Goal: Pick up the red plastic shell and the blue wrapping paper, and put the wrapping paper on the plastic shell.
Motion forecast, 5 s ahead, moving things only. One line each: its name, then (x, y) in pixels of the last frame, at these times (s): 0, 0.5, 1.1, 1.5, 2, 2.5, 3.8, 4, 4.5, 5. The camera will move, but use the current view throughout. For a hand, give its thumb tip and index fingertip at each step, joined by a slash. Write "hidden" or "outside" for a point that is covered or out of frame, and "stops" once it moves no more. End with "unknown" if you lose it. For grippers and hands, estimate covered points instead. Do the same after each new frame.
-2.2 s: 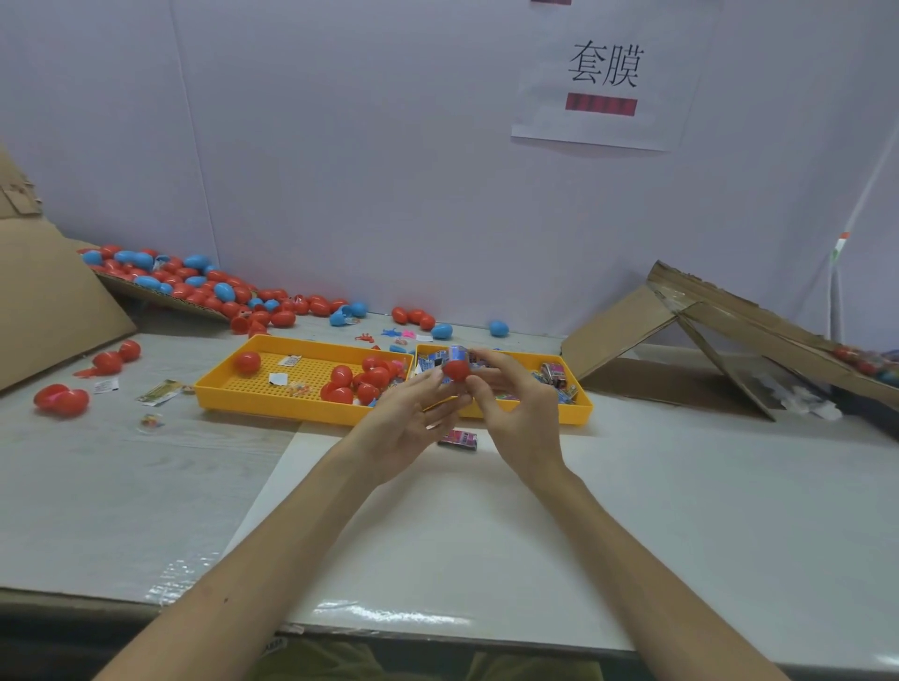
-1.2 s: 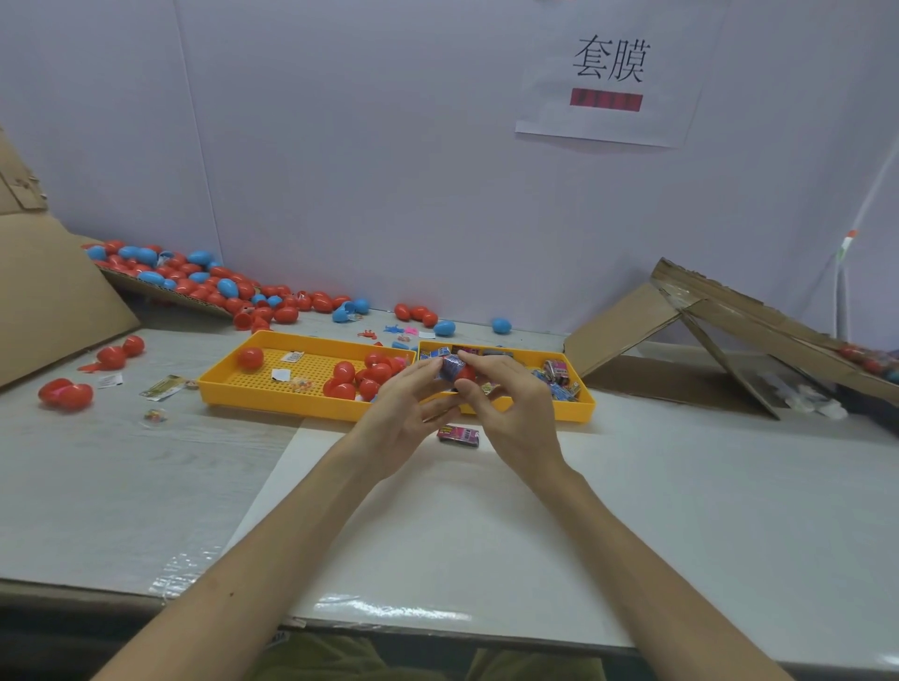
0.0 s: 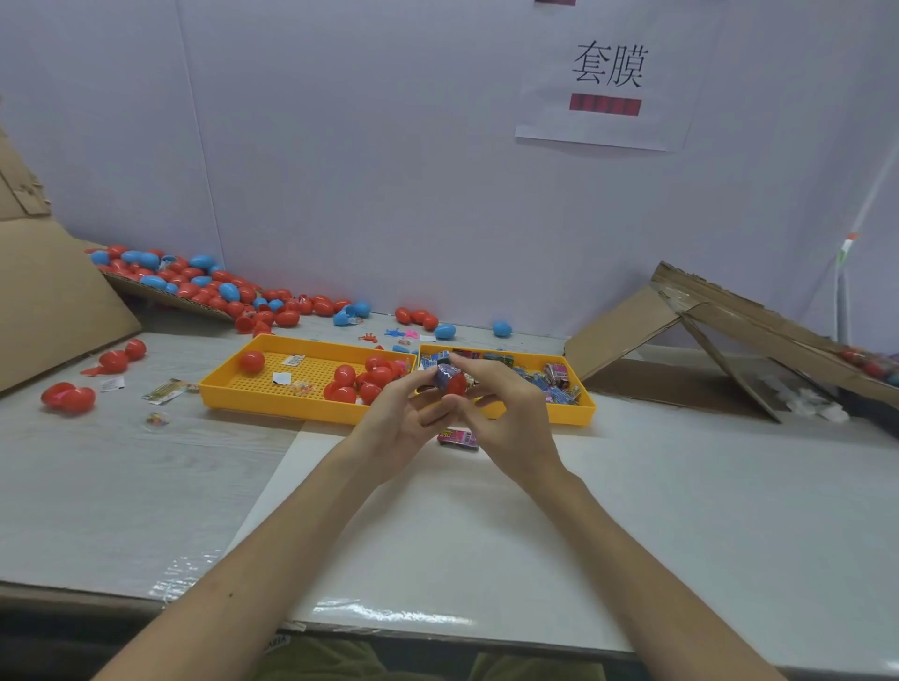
red plastic egg shell: (452, 381) (451, 383) (451, 387) (449, 387) (449, 388) (461, 383) (469, 388) (473, 381) (473, 384) (468, 386)
blue wrapping sleeve: (444, 378) (447, 382) (444, 384) (444, 386) (443, 387) (451, 383) (463, 388) stops
left hand: (444, 368)/(460, 371) (446, 371)/(462, 373) (445, 368)/(458, 372) (445, 369)/(451, 377) (444, 369)/(453, 377) (445, 371)/(462, 378) (453, 382)/(471, 364) (460, 383)/(471, 367) (474, 396)/(470, 369) (474, 397)/(471, 361)
right hand: (451, 396)/(454, 353) (460, 397)/(461, 370) (458, 397)/(452, 365) (458, 402)/(458, 369) (458, 403)/(458, 372) (462, 389)/(468, 365) (475, 384)/(474, 377) (487, 366)/(477, 367) (479, 375)/(475, 362) (475, 381)/(475, 372)

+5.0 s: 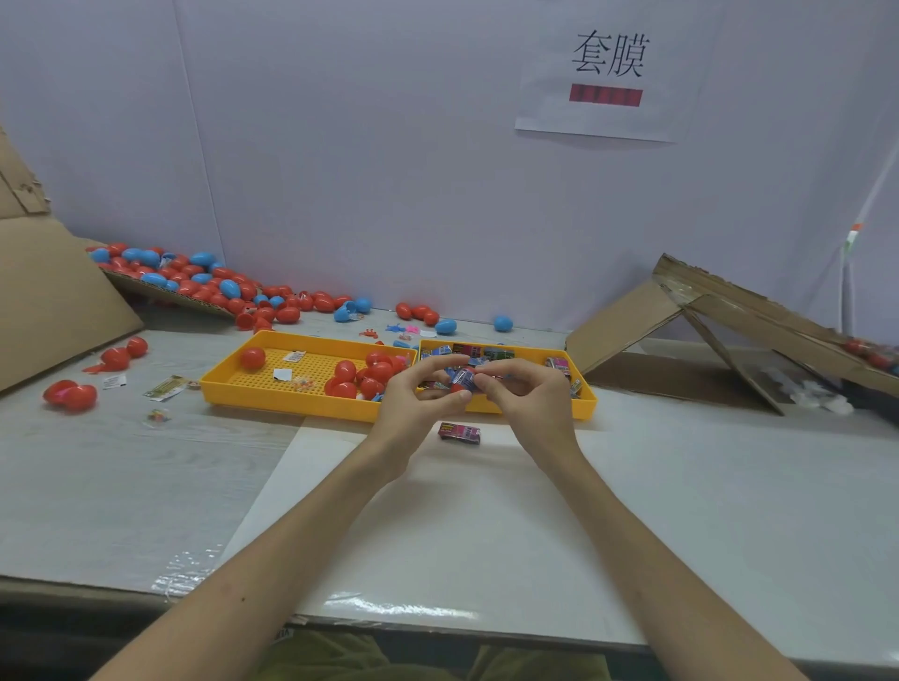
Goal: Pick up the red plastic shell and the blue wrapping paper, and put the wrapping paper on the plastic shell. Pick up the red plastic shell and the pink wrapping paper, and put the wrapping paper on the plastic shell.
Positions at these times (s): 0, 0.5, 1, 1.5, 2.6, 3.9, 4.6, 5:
red plastic egg shell: (468, 381) (466, 395) (473, 398) (473, 380) (675, 263) hidden hidden hidden
blue wrapping sleeve: (462, 379) (459, 395) (467, 396) (470, 380) (682, 260) hidden hidden hidden
left hand: (474, 391)/(471, 355) (474, 407)/(472, 380) (476, 411)/(481, 380) (470, 385)/(470, 359) (453, 422)/(469, 426) (349, 378)/(344, 358) (453, 420)/(474, 381) (456, 437)/(479, 398)
right hand: (475, 375)/(475, 366) (474, 396)/(474, 395) (480, 392)/(478, 396) (481, 379)/(479, 375) (635, 277)/(625, 284) (471, 423)/(466, 424) (468, 434)/(460, 431) (483, 438)/(472, 437)

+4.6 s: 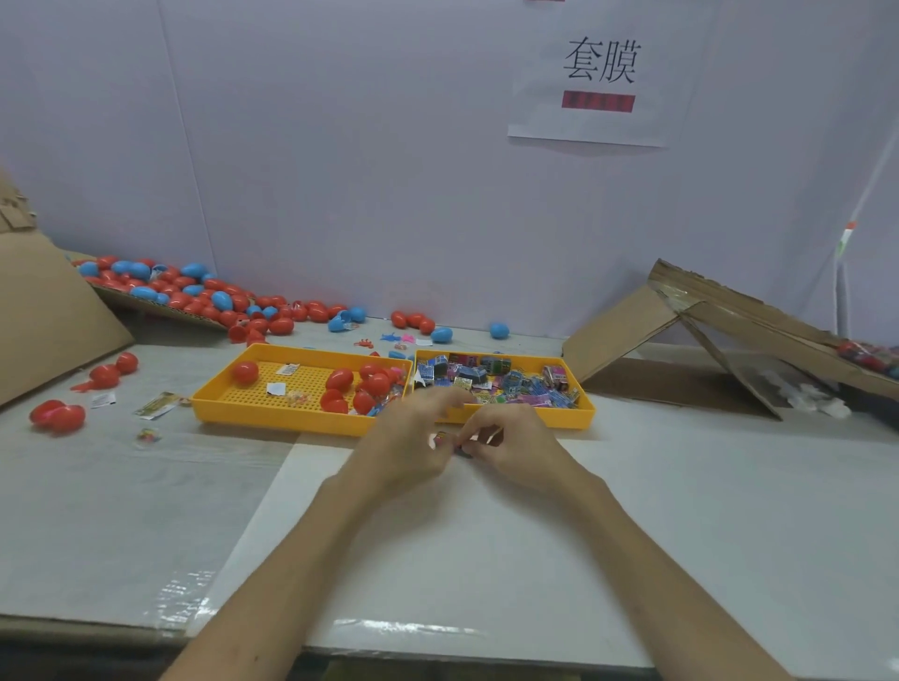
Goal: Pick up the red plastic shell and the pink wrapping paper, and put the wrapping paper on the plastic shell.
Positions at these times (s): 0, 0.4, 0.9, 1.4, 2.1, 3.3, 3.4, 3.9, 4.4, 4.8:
pink wrapping sleeve: (465, 447) (464, 443) (470, 446) (505, 439) (491, 420) (476, 406) (476, 407) (468, 409) (469, 405) (469, 420)
red plastic egg shell: (340, 381) (340, 381) (340, 381) (340, 381) (342, 366) (432, 410) (433, 410) (428, 410) (421, 406) (433, 418)
left hand: (450, 434)/(471, 394) (453, 450)/(476, 410) (452, 448)/(475, 413) (457, 432)/(470, 406) (343, 365)/(342, 347) (473, 408)/(472, 414) (475, 409)/(474, 417) (476, 407)/(464, 418) (464, 394)/(459, 409) (476, 416)/(466, 411)
right hand: (465, 447)/(457, 445) (480, 451)/(470, 451) (490, 451)/(480, 451) (518, 432)/(512, 434) (505, 413)/(503, 410) (500, 372)/(487, 390) (483, 392)/(478, 399) (469, 411)/(467, 409) (476, 407)/(474, 384) (476, 414)/(465, 397)

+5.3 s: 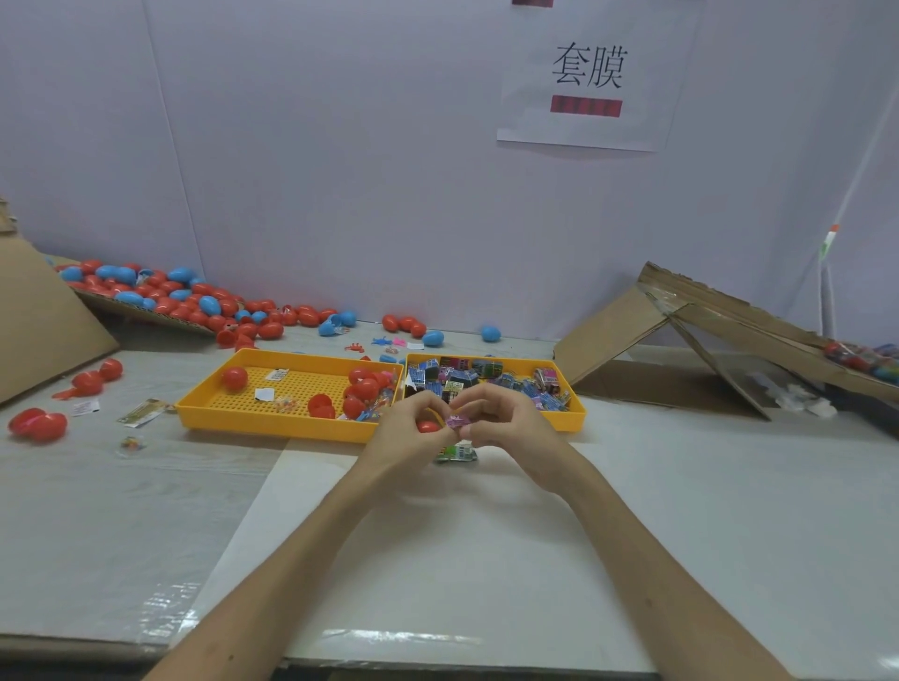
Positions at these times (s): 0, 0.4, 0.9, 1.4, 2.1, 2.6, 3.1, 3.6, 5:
pink wrapping sleeve: (458, 423) (460, 420) (468, 417) (467, 417) (460, 414) (487, 391) (473, 395) (475, 396) (464, 409)
red plastic egg shell: (428, 427) (428, 427) (426, 425) (428, 427) (422, 424) (439, 413) (444, 394) (448, 396) (450, 412)
left hand: (467, 425)/(455, 420) (480, 429)/(460, 435) (474, 416)/(470, 437) (472, 417)/(473, 435) (466, 404)/(451, 437) (442, 398)/(468, 399) (437, 384)/(432, 372) (449, 398)/(440, 372) (447, 426)/(452, 389)
right hand: (456, 434)/(448, 407) (471, 419)/(459, 399) (468, 411)/(473, 406) (468, 419)/(476, 410) (459, 413)/(462, 399) (490, 386)/(493, 375) (484, 399)/(481, 375) (480, 397)/(480, 374) (477, 402)/(468, 385)

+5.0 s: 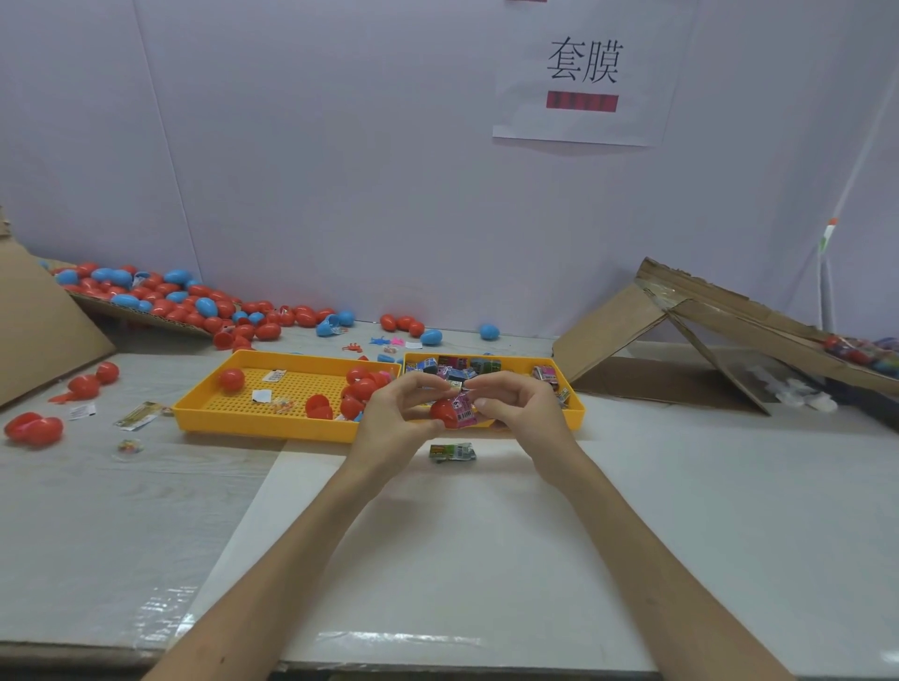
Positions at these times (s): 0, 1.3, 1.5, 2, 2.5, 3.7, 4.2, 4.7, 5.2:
pink wrapping sleeve: (462, 409) (461, 401) (458, 399) (445, 382) stops
left hand: (445, 425)/(450, 389) (459, 420)/(451, 388) (455, 411)/(447, 383) (443, 397)/(438, 393) (449, 397)/(445, 399) (444, 394)/(450, 390) (445, 394)/(456, 398) (445, 390)/(459, 395) (450, 399)/(456, 401)
right hand: (474, 401)/(466, 384) (453, 418)/(458, 380) (449, 406)/(465, 368) (440, 418)/(444, 387) (450, 412)/(453, 398) (449, 410)/(453, 380) (451, 412)/(449, 389) (451, 412)/(460, 393) (455, 415)/(460, 394)

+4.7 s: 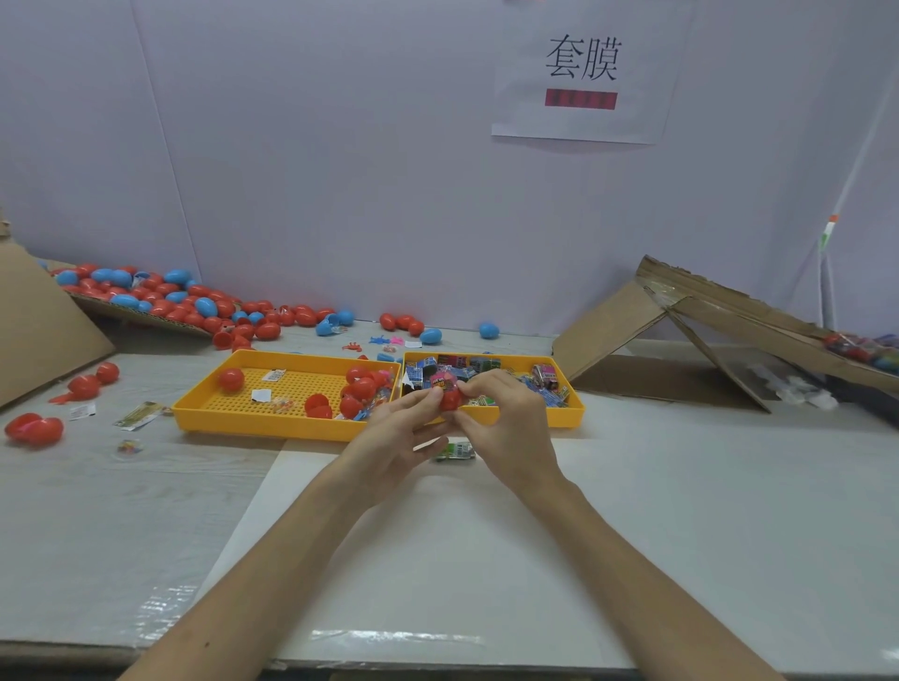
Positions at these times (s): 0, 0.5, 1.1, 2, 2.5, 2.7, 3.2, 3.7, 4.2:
right hand: (450, 410)/(459, 392) (454, 414)/(459, 392) (452, 410)/(456, 375) (455, 400)/(453, 375) (440, 409)/(445, 379) (446, 399)/(449, 375) (451, 396)/(450, 380) stops

